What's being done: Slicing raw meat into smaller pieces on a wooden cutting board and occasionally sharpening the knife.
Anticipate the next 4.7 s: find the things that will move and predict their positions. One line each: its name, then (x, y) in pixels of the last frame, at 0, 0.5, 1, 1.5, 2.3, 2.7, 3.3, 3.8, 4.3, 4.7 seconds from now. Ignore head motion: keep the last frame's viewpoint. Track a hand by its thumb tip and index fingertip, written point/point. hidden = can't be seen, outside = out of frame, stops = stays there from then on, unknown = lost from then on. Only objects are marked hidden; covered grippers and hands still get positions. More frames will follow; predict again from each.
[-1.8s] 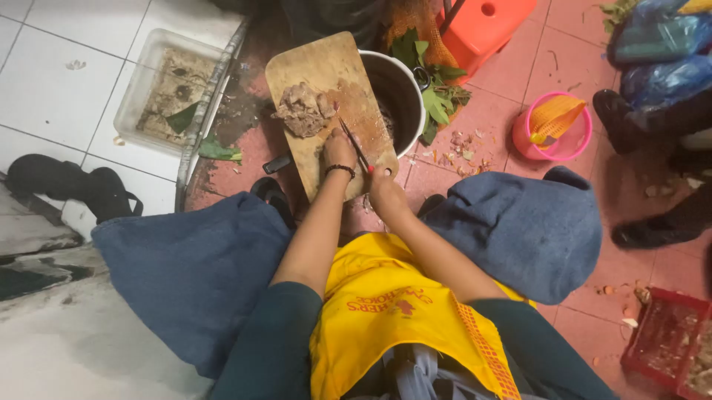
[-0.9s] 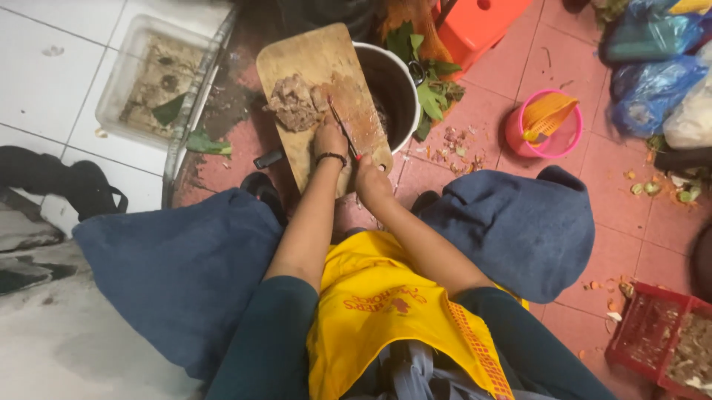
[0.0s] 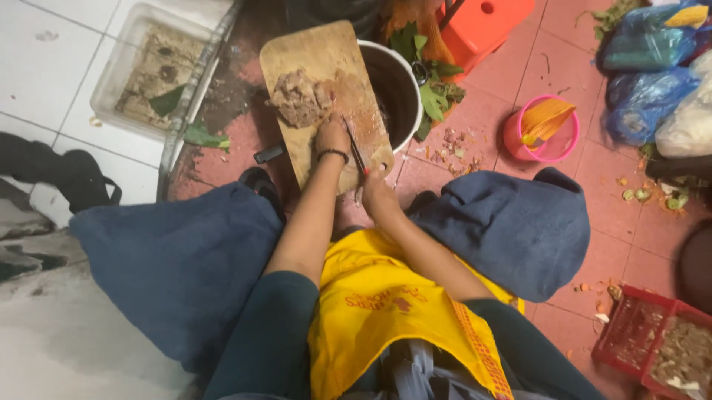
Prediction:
red-handled knife: (356, 149) (358, 157) (362, 170) (364, 169) (360, 155) (360, 158) (368, 159) (370, 173) (358, 155) (361, 159)
small piece of meat: (335, 114) (336, 124) (339, 128) (341, 131) (344, 148) (350, 151) (335, 155) (340, 144) (339, 137) (340, 133)
left hand: (343, 122)/(339, 125) (345, 130)/(340, 131) (343, 136)/(340, 136) (346, 139)/(344, 139) (353, 161)/(349, 159) (360, 164)/(349, 152) (342, 157)/(339, 144) (349, 155)/(347, 149) (347, 148)/(344, 143) (350, 147)/(343, 139)
right hand: (366, 180)/(374, 174) (370, 190)/(373, 192) (374, 199)/(379, 200) (376, 202)/(383, 198) (374, 186)/(381, 181) (372, 190)/(379, 189) (379, 189)/(384, 188) (388, 204)/(393, 203) (372, 181)/(378, 179) (374, 187)/(380, 187)

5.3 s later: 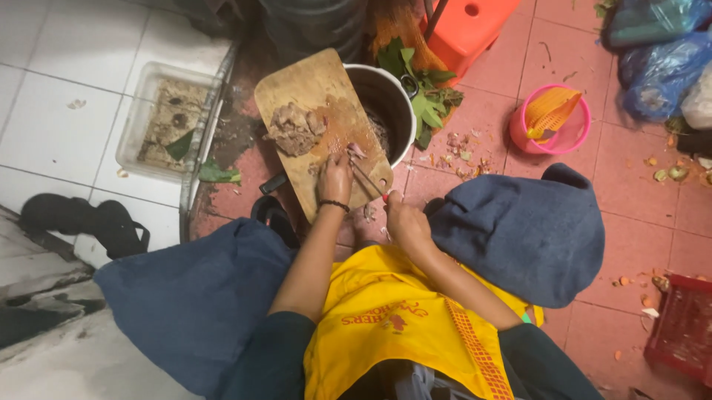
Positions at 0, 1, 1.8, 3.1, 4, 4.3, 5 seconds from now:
red-handled knife: (369, 181) (363, 167) (360, 166) (372, 176) (363, 170) (371, 186) (370, 193)
small piece of meat: (338, 156) (343, 157) (338, 149) (338, 145) (339, 152) (339, 151) (373, 138)
left hand: (347, 167)/(348, 160) (352, 168)/(349, 160) (349, 160)/(344, 149) (343, 152)/(339, 148) (345, 163)/(343, 159) (347, 157)/(340, 154) (379, 131)/(377, 137)
right hand: (388, 207)/(394, 205) (378, 195)/(383, 194) (382, 189)/(385, 185) (390, 200)/(395, 202) (379, 196)/(381, 196) (388, 210)/(393, 211) (383, 213)/(391, 209)

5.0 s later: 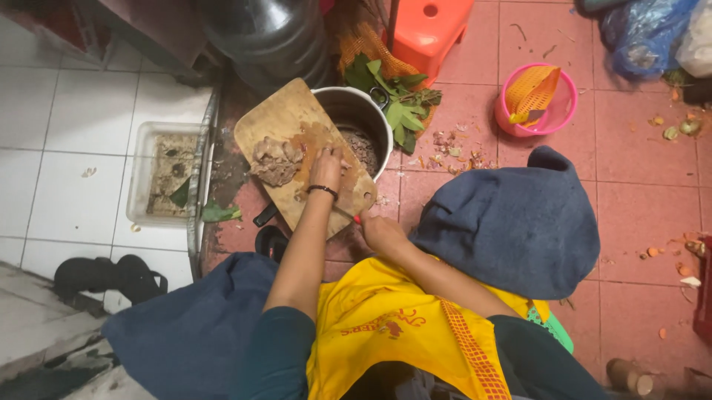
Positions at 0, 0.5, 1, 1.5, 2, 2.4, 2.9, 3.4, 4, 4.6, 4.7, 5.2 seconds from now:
red-handled knife: (344, 212) (359, 177) (354, 196) (349, 198) (334, 189) (347, 189) (339, 192) (335, 190) (329, 189) (350, 171) (354, 167) (365, 168)
small piece of meat: (336, 159) (331, 179) (320, 179) (316, 178) (314, 174) (312, 180) (310, 171) (309, 171) (310, 177) hidden hidden hidden
left hand: (339, 151)/(340, 157) (338, 185)/(333, 178) (317, 179)/(320, 174) (329, 185)/(327, 181) (327, 182)/(315, 173) (323, 186)/(320, 179) (320, 180)/(318, 176) (322, 178)/(311, 167) (322, 176)/(315, 176) (304, 181)/(303, 186) (326, 177)/(319, 172) (290, 164)/(295, 155)
right hand: (359, 229)/(368, 223) (375, 203)/(382, 201) (375, 221)/(384, 218) (369, 222)/(377, 219) (354, 206)/(358, 203) (365, 213)/(374, 212) (354, 213)/(362, 210) (348, 213)/(357, 210) (347, 206)/(354, 203) (365, 193)/(369, 192) (368, 191)/(375, 188) (379, 195)/(383, 191)

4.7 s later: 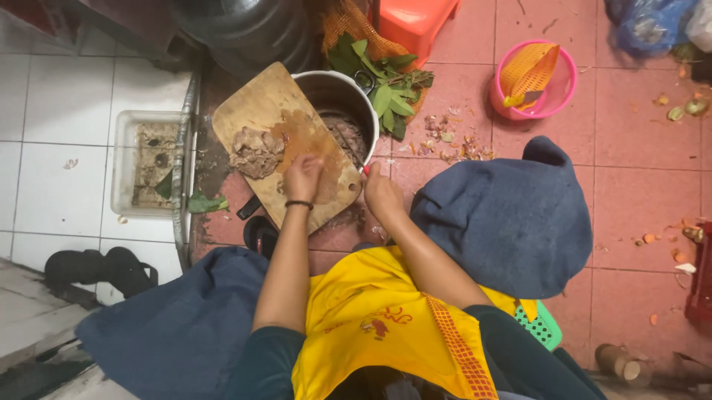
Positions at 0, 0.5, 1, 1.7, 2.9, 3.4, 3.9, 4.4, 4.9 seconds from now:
red-handled knife: (352, 153) (363, 155) (318, 159) (279, 168) (294, 144) (293, 146) (322, 168) stops
large chunk of meat: (256, 152) (262, 155) (269, 156) (258, 170) (263, 165) (262, 158) (261, 159) (261, 159) (273, 169)
left hand: (322, 164)/(315, 159) (285, 150)/(290, 141) (267, 156)/(259, 133) (285, 161)/(266, 140) (289, 156)/(276, 141) (285, 151)/(276, 138) (292, 130)/(296, 120) (309, 140)/(307, 136) (294, 156)/(290, 153)
right hand: (366, 179)/(374, 176) (378, 183)/(382, 179) (349, 201)/(338, 176) (304, 186)/(304, 188) (320, 162)/(328, 154) (321, 164)/(328, 156) (343, 185)/(349, 177) (340, 185)/(345, 184) (343, 193)/(356, 192)

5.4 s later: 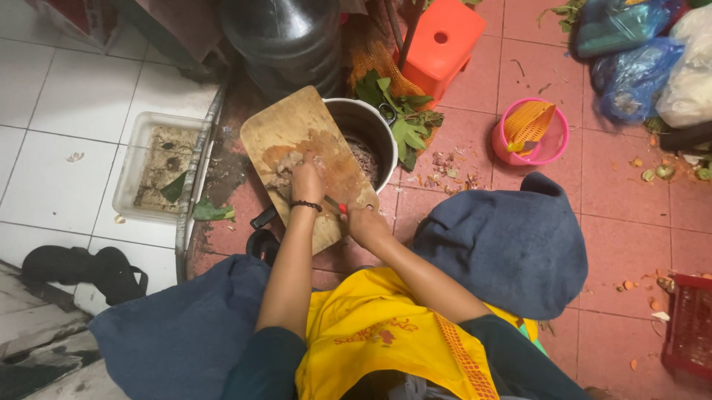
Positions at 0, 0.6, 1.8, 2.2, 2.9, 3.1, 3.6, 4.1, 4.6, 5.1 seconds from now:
red-handled knife: (333, 202) (329, 186) (354, 189) (357, 191) (352, 189) (351, 193) (347, 200) (344, 205) stops
wooden cutting board: (308, 168) (308, 168) (309, 159) (303, 169) (294, 174) stops
large chunk of meat: (294, 174) (292, 155) (288, 181) stops
small lump of meat: hidden (321, 167) (335, 196) (335, 196) (335, 196) (335, 203) (330, 201) (322, 196) stops
left hand: (320, 169)/(314, 158) (323, 168)/(312, 164) (309, 197)/(285, 188) (314, 209)/(277, 201) (330, 196)/(324, 199) (337, 205)/(347, 200) (335, 202)/(329, 197) (329, 193)/(323, 187) (323, 189)/(315, 185) (329, 201)/(318, 190)
right hand: (338, 215)/(350, 214) (331, 196)/(342, 194) (370, 210)/(378, 214) (373, 211)/(381, 215) (370, 217)/(368, 213) (366, 216)/(368, 214) (369, 226)/(366, 217) (367, 227)/(363, 213) (362, 226)/(362, 213) (359, 225)/(360, 218)

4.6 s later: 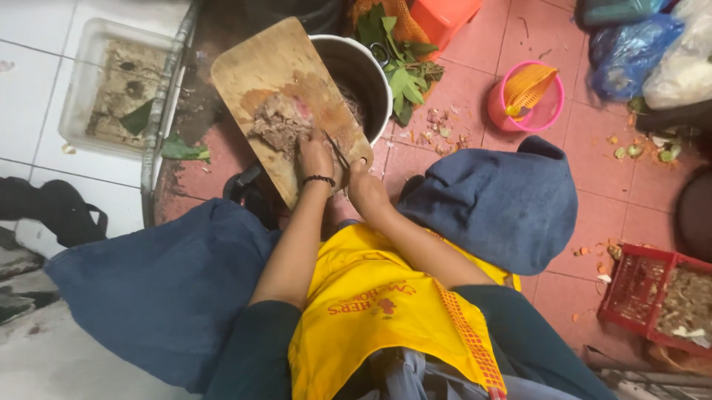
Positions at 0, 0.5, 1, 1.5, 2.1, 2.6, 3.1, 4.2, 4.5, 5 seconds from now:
red-handled knife: (338, 153) (338, 154) (339, 162) (349, 162) (342, 145) (345, 157) (338, 150) (334, 142) (325, 140) (323, 137)
left hand: (322, 133)/(312, 128) (326, 148)/(314, 134) (320, 146)/(319, 139) (330, 150)/(327, 143) (327, 153)/(327, 146) (333, 158)/(327, 147) (333, 152)/(325, 139) (321, 140)/(318, 132) (326, 138)/(316, 136) (321, 140)/(313, 134)
right hand: (360, 179)/(361, 165) (357, 178)/(358, 170) (359, 186)/(359, 169) (367, 187)/(366, 182) (360, 171)/(361, 165) (368, 188)/(370, 172) (357, 176)/(357, 170) (353, 166)/(353, 155) (341, 162)/(345, 144) (339, 156)/(340, 150)

